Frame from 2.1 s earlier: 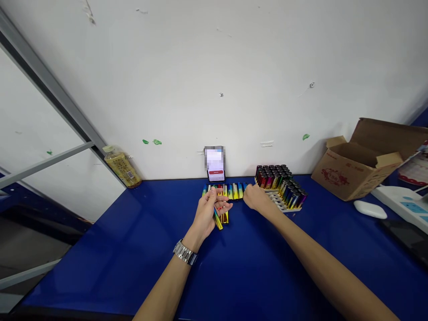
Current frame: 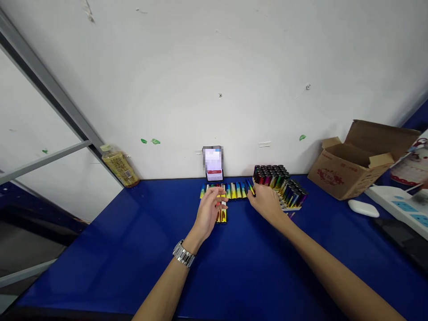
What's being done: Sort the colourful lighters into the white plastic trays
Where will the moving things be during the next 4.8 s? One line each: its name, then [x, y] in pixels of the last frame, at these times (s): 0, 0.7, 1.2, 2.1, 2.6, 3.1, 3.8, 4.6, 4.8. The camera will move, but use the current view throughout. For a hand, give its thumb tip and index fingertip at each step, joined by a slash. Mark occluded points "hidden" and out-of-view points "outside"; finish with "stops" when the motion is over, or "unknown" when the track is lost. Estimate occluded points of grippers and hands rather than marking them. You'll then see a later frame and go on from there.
white plastic tray: [284, 203] [284, 203] [284, 203] [274, 211] [279, 212] [283, 218] [277, 219] [269, 213] [269, 213]
bunch of blue, white and gold lighters: [290, 192] [290, 192] [290, 192] [285, 201] [285, 203] [288, 201] [287, 198] [291, 196] [293, 197]
bunch of green and purple lighters: [299, 197] [299, 197] [299, 197] [291, 209] [288, 209] [293, 207] [290, 206] [285, 204] [286, 204]
left hand: [220, 189]/[223, 191] [221, 190]/[225, 194] [221, 190]/[225, 196] [246, 202]/[245, 202] [279, 220]/[262, 183] [280, 214]/[275, 190] [281, 210]/[271, 185] [277, 205]/[271, 190] [277, 205]/[270, 190]
right hand: [251, 191]/[254, 195] [252, 198]/[253, 196] [250, 198]/[251, 196] [255, 223]/[251, 217] [277, 229]/[269, 231] [278, 215]/[269, 186] stops

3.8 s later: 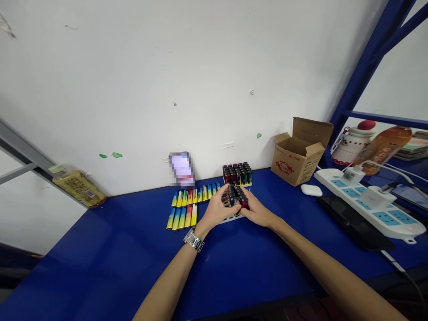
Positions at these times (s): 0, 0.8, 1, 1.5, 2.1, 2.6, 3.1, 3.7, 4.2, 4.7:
white plastic tray: [231, 215] [226, 210] [225, 210] [225, 210] [225, 210] [228, 213] [227, 215] [228, 215] [241, 199] [248, 195]
bunch of blue, white and gold lighters: [234, 194] [233, 193] [233, 193] [232, 192] [231, 191] [226, 192] [225, 196] [227, 195] [213, 200] [211, 216]
bunch of green and purple lighters: [243, 201] [242, 199] [242, 199] [241, 199] [241, 200] [241, 200] [240, 200] [241, 199] [255, 189] [260, 188]
left hand: [241, 205]/[234, 183] [240, 201]/[233, 189] [239, 201]/[232, 188] [237, 201]/[232, 187] [236, 202]/[232, 185] [222, 182]/[218, 176] [235, 203]/[229, 191] [238, 198]/[234, 188] [215, 187]/[210, 193] [214, 200]/[212, 205]
right hand: [240, 208]/[234, 185] [242, 209]/[235, 185] [242, 209]/[234, 185] [241, 209]/[232, 189] [241, 209]/[232, 187] [239, 210]/[234, 185] [239, 209]/[233, 185] [240, 208]/[234, 185] [253, 198]/[247, 178] [260, 189]/[264, 168]

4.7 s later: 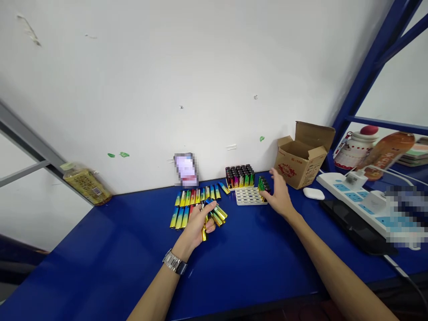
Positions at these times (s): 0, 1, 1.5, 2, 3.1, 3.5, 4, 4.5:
bunch of blue, white and gold lighters: [215, 216] [205, 214] [203, 214] [180, 206] [191, 210] [197, 212] stops
blue and yellow lighter: hidden hidden [207, 206] [209, 215] [203, 218] hidden hidden hidden
left hand: [217, 201]/[215, 206] [207, 199]/[204, 205] [210, 200]/[204, 206] [181, 190]/[179, 198] [196, 195]/[191, 203] [202, 197]/[197, 204] [199, 196]/[196, 199] [200, 195]/[195, 200]
right hand: [262, 191]/[267, 170] [223, 203]/[223, 194] [209, 208]/[207, 210] [210, 219]/[213, 224] [210, 212]/[203, 215] [208, 211]/[207, 214] [212, 214]/[216, 214] [208, 211]/[212, 212]

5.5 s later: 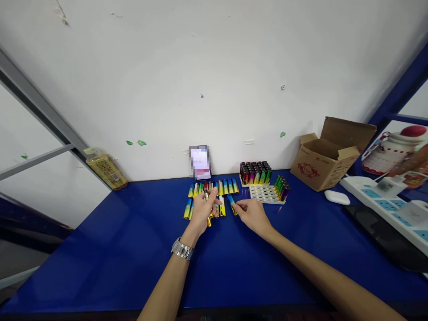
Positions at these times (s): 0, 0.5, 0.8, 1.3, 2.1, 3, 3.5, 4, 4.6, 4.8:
white and gold lighter: hidden hidden hidden [216, 201] [234, 204] stops
white and gold lighter: hidden hidden hidden hidden [212, 213] [221, 213] [242, 201] [241, 203] hidden hidden
left hand: [219, 186]/[216, 193] [219, 187]/[221, 191] [219, 188]/[220, 191] [222, 190]/[219, 191] [216, 185]/[220, 193] [220, 195]/[219, 189] [214, 189]/[215, 184] [200, 198]/[200, 189] [209, 218]/[202, 192] [209, 217]/[202, 193]
right hand: [233, 203]/[240, 217] [230, 206]/[232, 215] [229, 204]/[232, 214] [229, 198]/[229, 209] [239, 206]/[239, 215] [220, 211]/[223, 222] [242, 204]/[245, 210] [233, 215]/[233, 196] [219, 218]/[222, 193] [219, 217]/[221, 193]

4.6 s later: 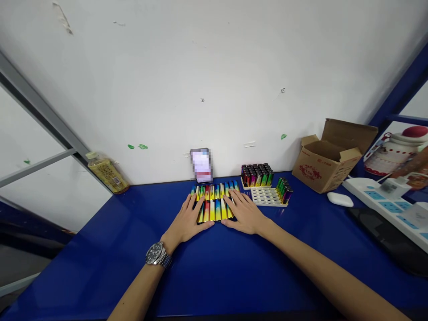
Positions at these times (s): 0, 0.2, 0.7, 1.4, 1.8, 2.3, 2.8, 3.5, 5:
white plastic tray: [269, 197] [269, 197] [269, 197] [269, 197] [266, 201] [268, 202] [269, 206] [271, 202] [271, 202]
bunch of green and purple lighters: [284, 191] [284, 191] [284, 191] [283, 187] [282, 190] [289, 187] [263, 196] [227, 225] [230, 228]
green and gold lighter: hidden hidden hidden hidden hidden hidden hidden [216, 220] [185, 235]
left hand: [210, 222]/[204, 195] [211, 221]/[203, 196] [212, 221]/[203, 195] [212, 221]/[202, 194] [254, 228]/[253, 210] [293, 227]/[277, 202] [287, 238]/[280, 236] [215, 223]/[214, 214] [190, 244]/[190, 229]
right hand: [221, 221]/[223, 196] [221, 220]/[223, 196] [222, 219]/[223, 195] [271, 189]/[281, 174] [272, 191]/[276, 184] [281, 184]/[287, 178] [257, 195]/[259, 183] [219, 218]/[219, 204] [217, 222]/[218, 211]

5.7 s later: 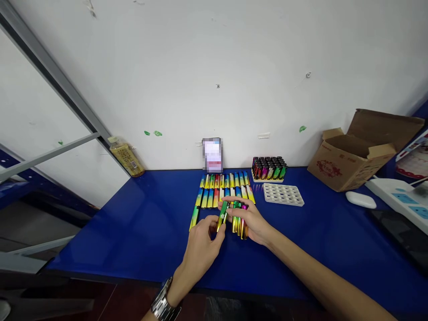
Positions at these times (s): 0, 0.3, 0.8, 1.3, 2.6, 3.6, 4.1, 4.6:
green and gold lighter: [222, 216] [207, 227] [204, 223] [202, 220] [203, 215] stops
green and gold lighter: hidden hidden hidden hidden [220, 224] [208, 216] [209, 214] [207, 222]
left hand: [224, 224]/[222, 224] [209, 233]/[206, 238] [209, 234]/[206, 214] [208, 231]/[203, 211] [216, 229]/[216, 243] [210, 233]/[217, 219] [215, 232]/[220, 219] [237, 229]/[236, 238]
right hand: [226, 211]/[224, 199] [226, 208]/[227, 199] [226, 208]/[226, 199] [227, 208]/[225, 199] [230, 202]/[230, 191] [229, 203]/[228, 192] [228, 204]/[226, 194] [225, 209]/[221, 196]

